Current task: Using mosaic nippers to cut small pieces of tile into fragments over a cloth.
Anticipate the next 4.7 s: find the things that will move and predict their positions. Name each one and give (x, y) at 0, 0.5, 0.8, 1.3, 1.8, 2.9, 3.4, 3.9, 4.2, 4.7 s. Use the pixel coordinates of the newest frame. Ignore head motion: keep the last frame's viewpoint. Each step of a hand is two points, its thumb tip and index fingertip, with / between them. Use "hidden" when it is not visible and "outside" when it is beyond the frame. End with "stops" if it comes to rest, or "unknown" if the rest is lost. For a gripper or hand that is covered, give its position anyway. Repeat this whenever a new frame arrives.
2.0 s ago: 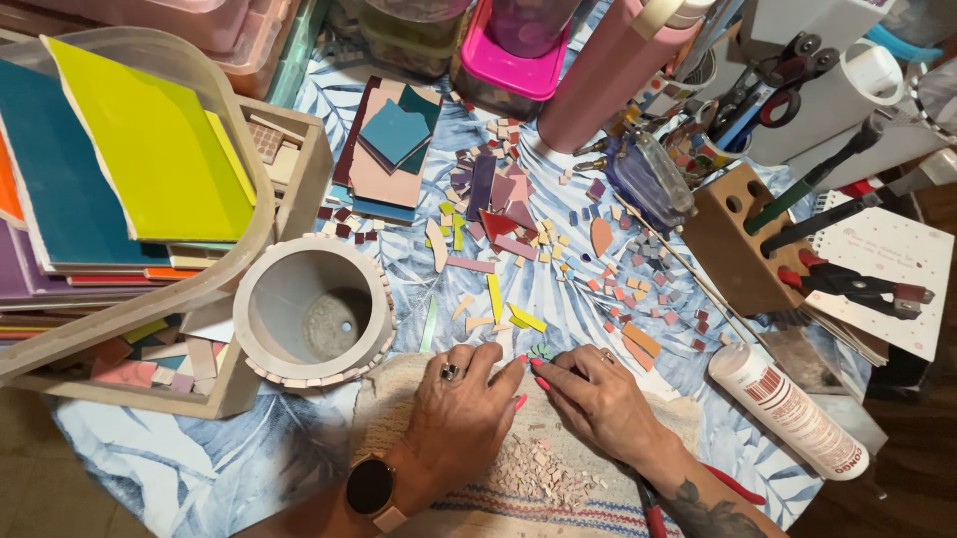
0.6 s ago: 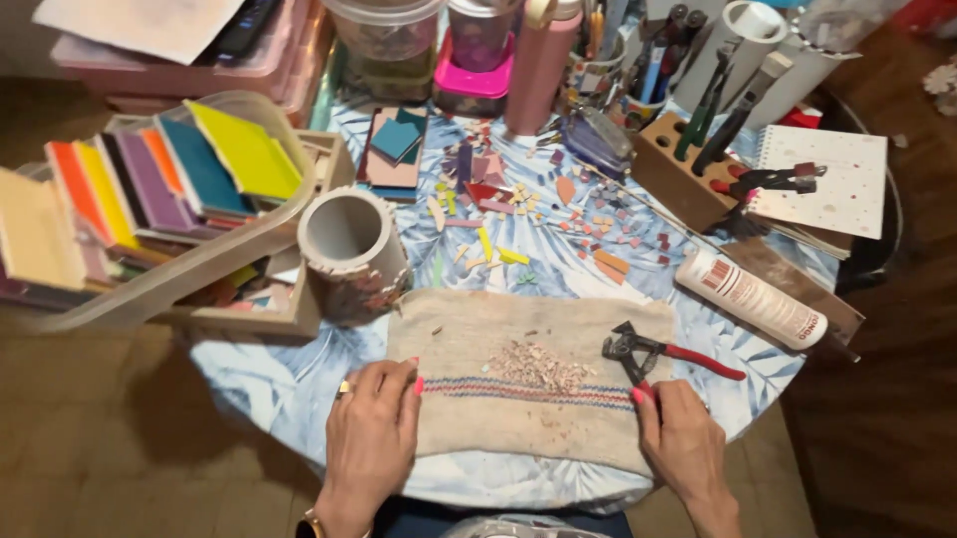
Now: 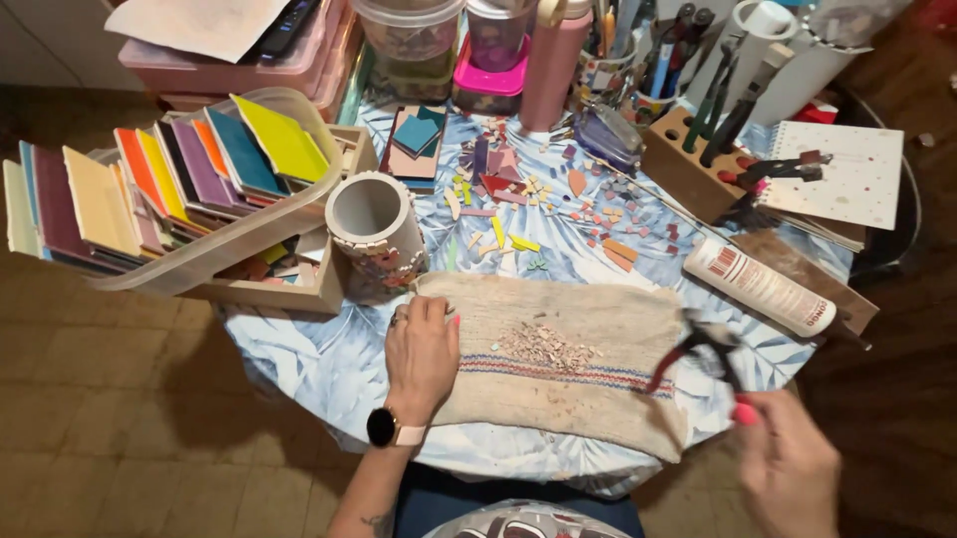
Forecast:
red-handled mosaic nippers: (706, 356) (651, 339) (644, 339) (623, 344) (610, 356) (617, 395) stops
left hand: (453, 320)/(445, 309) (508, 344)/(515, 341) (534, 366)/(531, 363) (557, 371)/(560, 366) (557, 373)/(566, 370) (562, 363)/(548, 383) (563, 366)/(552, 385) (567, 367)/(557, 385) stops
right hand: (747, 408)/(735, 410) (647, 375)/(666, 390) (630, 374)/(630, 364) (577, 389)/(587, 362) (571, 388)/(577, 360) (647, 422)/(633, 396) (646, 424)/(635, 409) (649, 425)/(638, 409) (658, 428)/(640, 405) (646, 419)/(652, 420)

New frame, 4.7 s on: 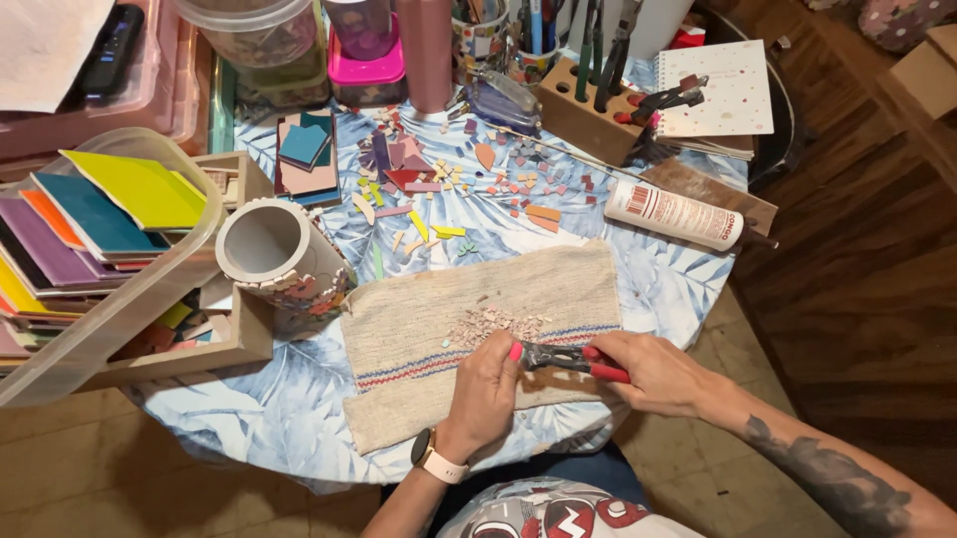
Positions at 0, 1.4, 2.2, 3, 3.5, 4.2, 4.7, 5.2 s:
red-handled mosaic nippers: (574, 360) (581, 364) (582, 362) (582, 363) (584, 369) (594, 334) (571, 350) (555, 357)
small mint-green tile piece: hidden hidden hidden hidden hidden hidden (512, 375) (487, 350)
left hand: (516, 348)/(515, 370) (523, 351)/(518, 376) (523, 348)/(512, 372) (522, 345)/(512, 374) (524, 348)/(515, 376) (528, 360)/(516, 387) (504, 366)/(504, 399) (478, 350)/(481, 377)
right hand: (602, 372)/(608, 371) (613, 388)/(598, 367) (608, 383)/(592, 361) (606, 381)/(603, 374) (618, 395)/(592, 366) (554, 376)/(553, 355) (523, 382)/(527, 350) (578, 381)/(556, 352)

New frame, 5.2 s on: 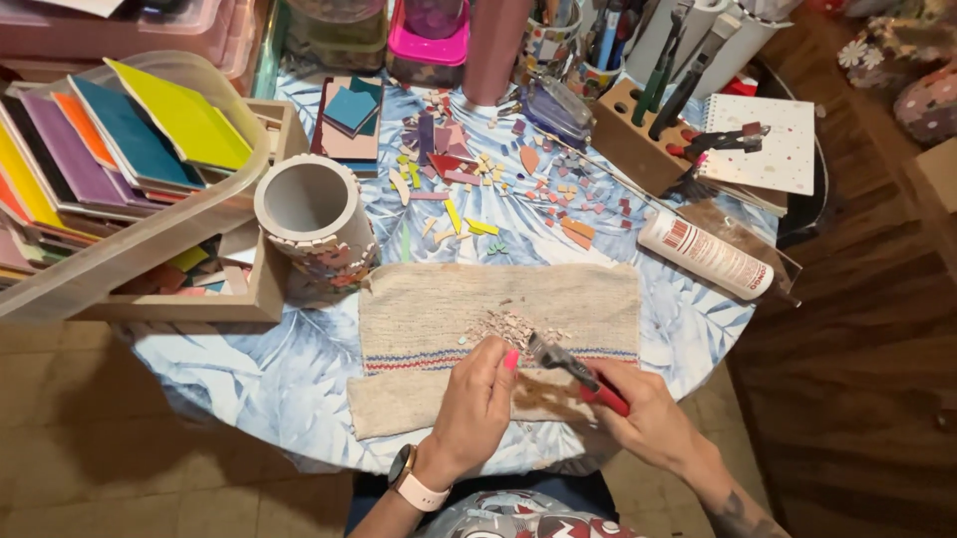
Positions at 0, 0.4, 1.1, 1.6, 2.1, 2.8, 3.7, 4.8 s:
red-handled mosaic nippers: (579, 375) (574, 385) (579, 387) (587, 387) (588, 390) (588, 393) (596, 395) (596, 395)
small mint-green tile piece: (520, 356) hidden hidden hidden hidden hidden (548, 387) hidden
left hand: (513, 354)/(508, 383) (517, 360)/(510, 379) (525, 359)/(512, 378) (533, 359)/(522, 381) (533, 358)/(525, 382) (533, 362)/(526, 382) (546, 376)/(531, 388) (545, 360)/(529, 389)
right hand: (599, 404)/(580, 370) (584, 411)/(580, 379) (592, 412)/(589, 387) (597, 410)/(590, 380) (613, 415)/(616, 411) (602, 419)/(594, 396) (622, 420)/(606, 386) (624, 416)/(622, 414)

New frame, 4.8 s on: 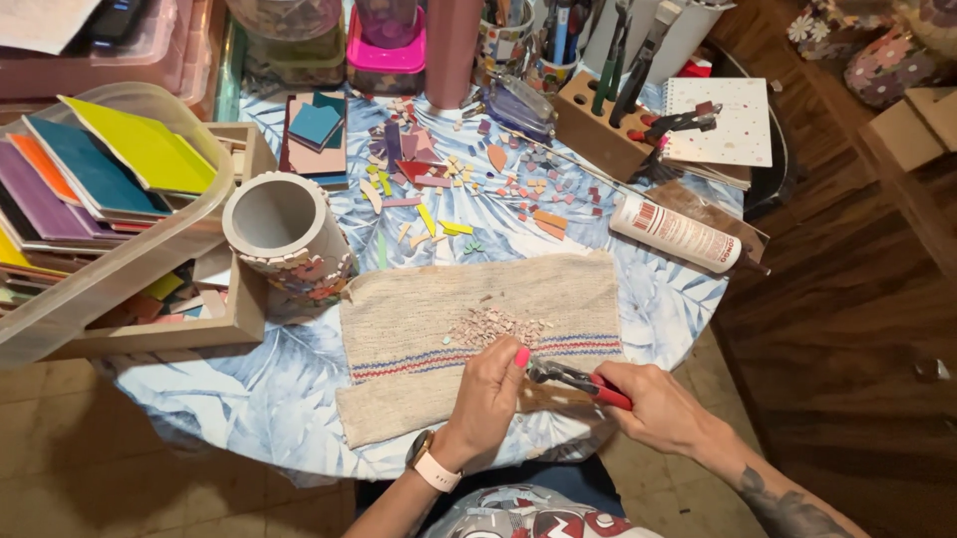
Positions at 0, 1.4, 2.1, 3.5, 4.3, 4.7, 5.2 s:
left hand: (522, 352)/(511, 381) (534, 353)/(521, 381) (533, 361)/(528, 370) (534, 357)/(522, 381) (539, 365)/(529, 377) (532, 368)/(538, 370) (532, 358)/(525, 378)
right hand: (607, 398)/(605, 397) (615, 399)/(598, 387) (614, 401)/(598, 388) (602, 400)/(595, 390) (614, 407)/(594, 374) (613, 407)/(596, 375) (617, 393)/(615, 390)

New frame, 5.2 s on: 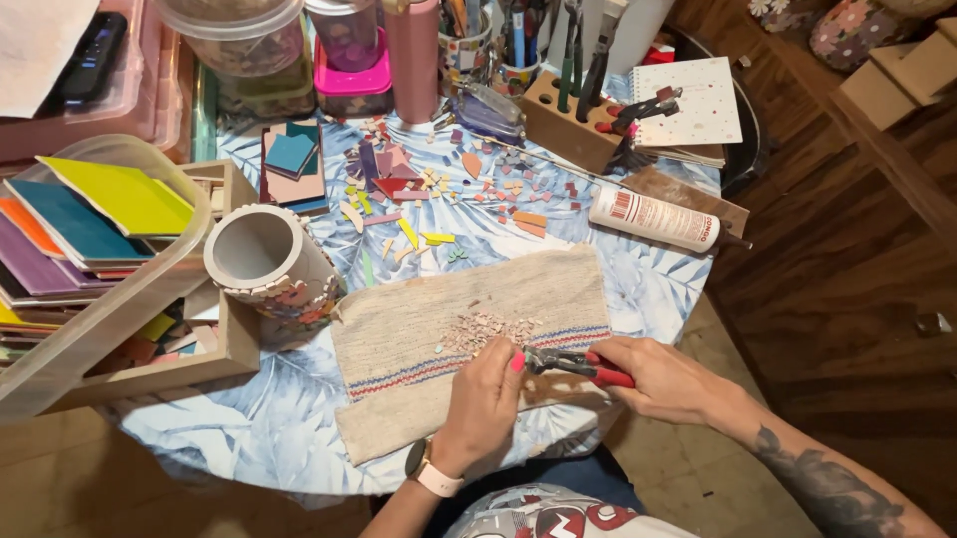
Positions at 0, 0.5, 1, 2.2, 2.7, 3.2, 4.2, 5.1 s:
red-handled mosaic nippers: (579, 365) (574, 372) (574, 373) (572, 372) (578, 374) (577, 372) (584, 310) (557, 310)
left hand: (518, 357)/(516, 377) (519, 359)/(514, 382) (521, 362)/(516, 387) (519, 359)/(516, 384) (524, 366)/(514, 389) (523, 365)/(519, 388) (457, 274)/(451, 298) (433, 282)/(426, 281)
right hand: (609, 382)/(606, 379) (613, 394)/(596, 379) (617, 389)/(618, 386) (610, 384)/(613, 386) (607, 387)/(590, 372) (611, 384)/(615, 390) (521, 287)/(513, 256) (446, 264)/(450, 254)

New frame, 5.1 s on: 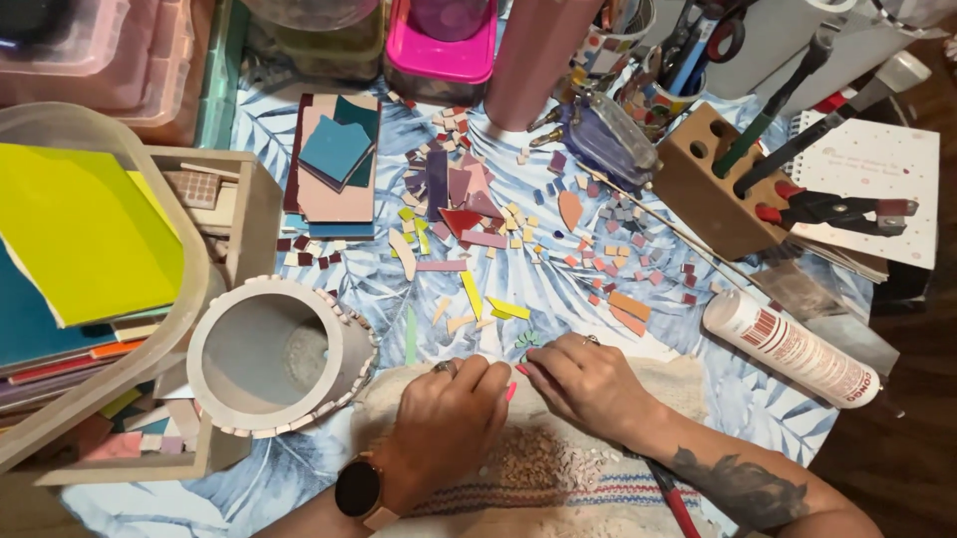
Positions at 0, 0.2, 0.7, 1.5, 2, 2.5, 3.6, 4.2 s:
left hand: (504, 390)/(495, 388) (502, 392)/(502, 376) (505, 400)/(515, 368) (505, 396)/(510, 363) (504, 397)/(510, 363) (505, 396)/(512, 363) (510, 395)/(509, 352) (511, 394)/(509, 354)

